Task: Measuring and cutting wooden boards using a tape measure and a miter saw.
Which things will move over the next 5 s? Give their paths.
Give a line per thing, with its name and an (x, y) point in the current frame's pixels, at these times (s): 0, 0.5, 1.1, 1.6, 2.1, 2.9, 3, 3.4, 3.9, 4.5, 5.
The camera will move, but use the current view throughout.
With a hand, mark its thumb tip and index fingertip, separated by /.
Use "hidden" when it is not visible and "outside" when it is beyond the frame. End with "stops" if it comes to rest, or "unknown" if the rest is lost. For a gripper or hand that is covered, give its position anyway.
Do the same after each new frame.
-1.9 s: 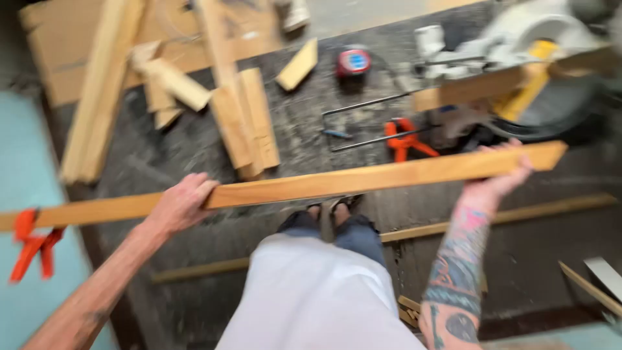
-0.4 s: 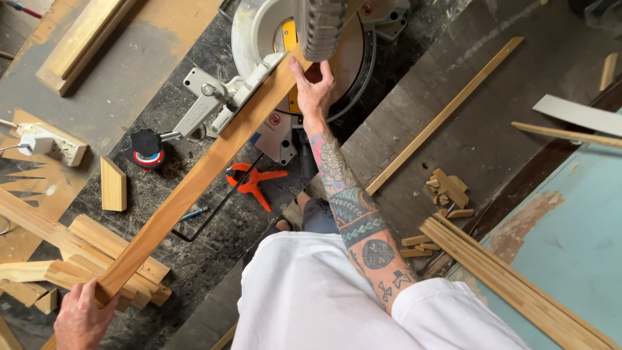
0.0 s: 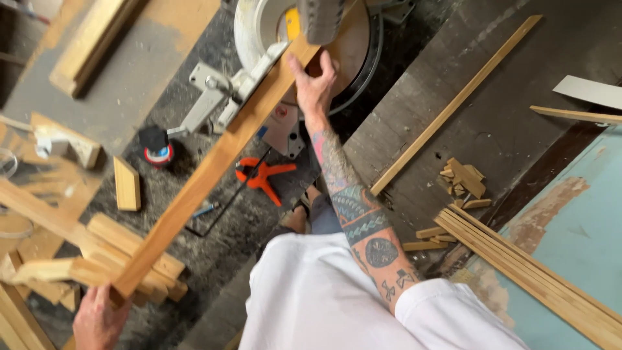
long wooden boards clamped together: (197, 187) (223, 160) (231, 139) (233, 138) (192, 195) (156, 244) (151, 248) (142, 265) (156, 243) (180, 204) (208, 163)
right hand: (292, 57)/(327, 50) (274, 64)/(304, 58) (289, 62)/(322, 48) (290, 59)/(318, 47) (284, 70)/(308, 46) (277, 110)/(244, 76) (276, 111)/(243, 76) (274, 111)/(242, 81) (278, 110)/(247, 77) (269, 112)/(246, 82) (244, 122)/(233, 100)

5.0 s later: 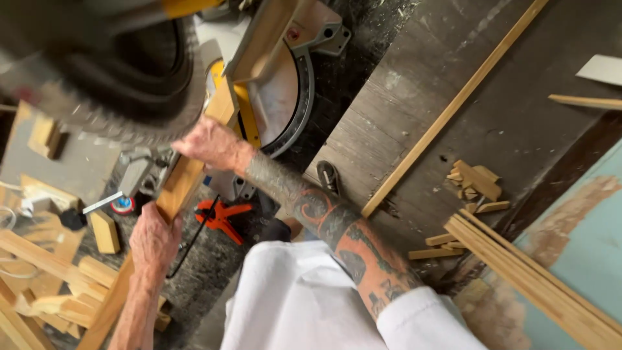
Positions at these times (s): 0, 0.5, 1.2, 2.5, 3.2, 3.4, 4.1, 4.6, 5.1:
long wooden boards clamped together: (163, 209) (177, 191) (181, 186) (144, 237) (141, 240) (141, 239) (143, 238) (135, 245) (128, 269)
left hand: (179, 217)/(156, 209) (189, 200)/(157, 203) (193, 199)/(161, 199) (202, 197)/(170, 193) (195, 195)/(163, 192) (192, 192)/(158, 185) (201, 174)/(168, 162) (200, 173)/(165, 161) (191, 170)/(165, 163)
right hand: (203, 160)/(184, 144) (188, 131)/(184, 137) (225, 105)/(239, 92) (236, 103)/(218, 55) (239, 105)/(220, 73) (232, 107)/(214, 73) (234, 106)/(213, 71) (232, 117)/(197, 89) (240, 109)/(206, 84)

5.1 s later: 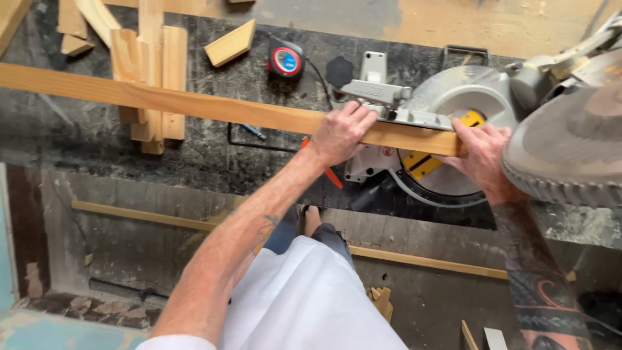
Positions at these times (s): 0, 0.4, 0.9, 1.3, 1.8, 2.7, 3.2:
long wooden boards clamped together: (224, 109) (233, 111) (265, 117) (272, 116) (279, 117) (288, 116) (150, 106)
left hand: (362, 135)/(372, 116) (360, 135)/(367, 125) (359, 143)/(371, 117) (367, 145)/(376, 115) (366, 146)/(376, 114) (366, 146)/(379, 110) (144, 121)/(147, 127)
right hand: (437, 156)/(453, 123) (438, 161)/(465, 145) (437, 159)/(459, 134) (436, 152)/(460, 134) (434, 157)/(460, 134) (424, 119)/(430, 114) (316, 156)/(322, 139)

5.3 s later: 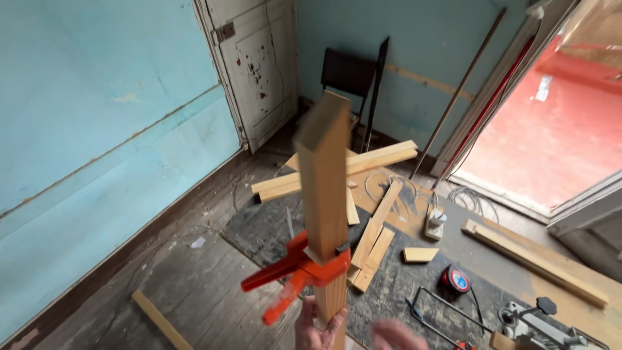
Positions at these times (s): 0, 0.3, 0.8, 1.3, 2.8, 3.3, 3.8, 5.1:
long wooden boards clamped together: (328, 243) (338, 237) (352, 280) (277, 338) (281, 277) (288, 274) (280, 273) (250, 213)
red and black tape measure: (456, 281) (456, 281) (456, 281) (456, 281) (456, 281) (456, 281) (448, 274) (274, 247)
left hand: (344, 312)/(324, 309) (348, 253)/(341, 255) (313, 302)/(308, 292) outside (271, 280)/(281, 277) (264, 255)/(279, 250) (265, 259)/(284, 243) (193, 168)/(195, 168)
right hand: (373, 326)/(373, 309) (373, 218)/(402, 156) (427, 234)/(415, 225) outside outside/(333, 338) (325, 327)/(331, 314) (439, 287)/(451, 262) (257, 239)/(262, 231)

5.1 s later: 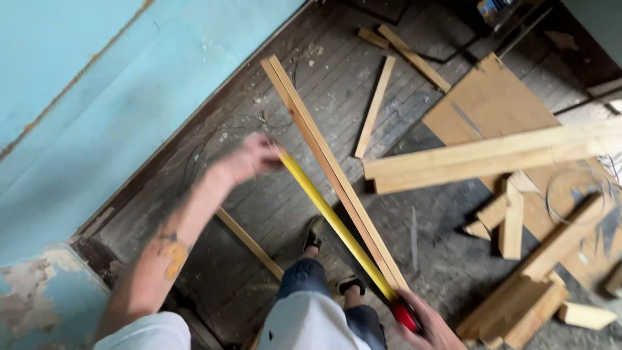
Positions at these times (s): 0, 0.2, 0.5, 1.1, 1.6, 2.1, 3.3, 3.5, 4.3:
red and black tape measure: (406, 316) (399, 291) (380, 247) (381, 241) (376, 230) (378, 229) (409, 281) stops
left hand: (287, 158)/(286, 151) (275, 100)/(273, 92) (263, 70)/(257, 62) (267, 67)/(256, 60) (296, 104)/(288, 83) (308, 119)/(310, 106) (329, 169)/(339, 153) (333, 171)/(341, 153) (333, 174)/(343, 154)
right hand: (393, 324)/(392, 286) (387, 298)/(385, 274) (371, 248)/(370, 231) (372, 241)/(371, 224) (362, 235)/(366, 218) (362, 236)/(365, 220) (397, 286)/(396, 265) (402, 286)/(398, 266) (397, 287)/(402, 265)

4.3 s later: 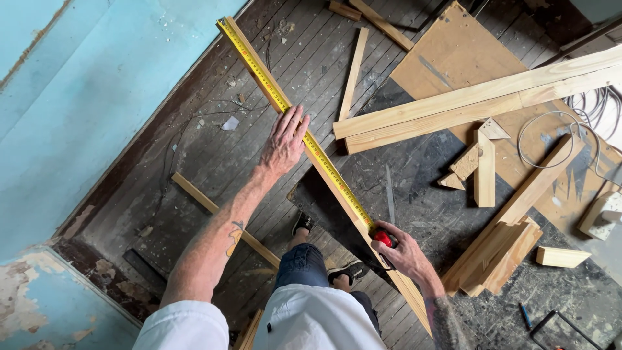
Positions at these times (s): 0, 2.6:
long wooden boards clamped together: (334, 187) (412, 296)
red and black tape measure: (383, 239) outside
left hand: (300, 140)/(308, 118) (371, 249)/(379, 229)
right hand: (370, 245)/(376, 225) outside

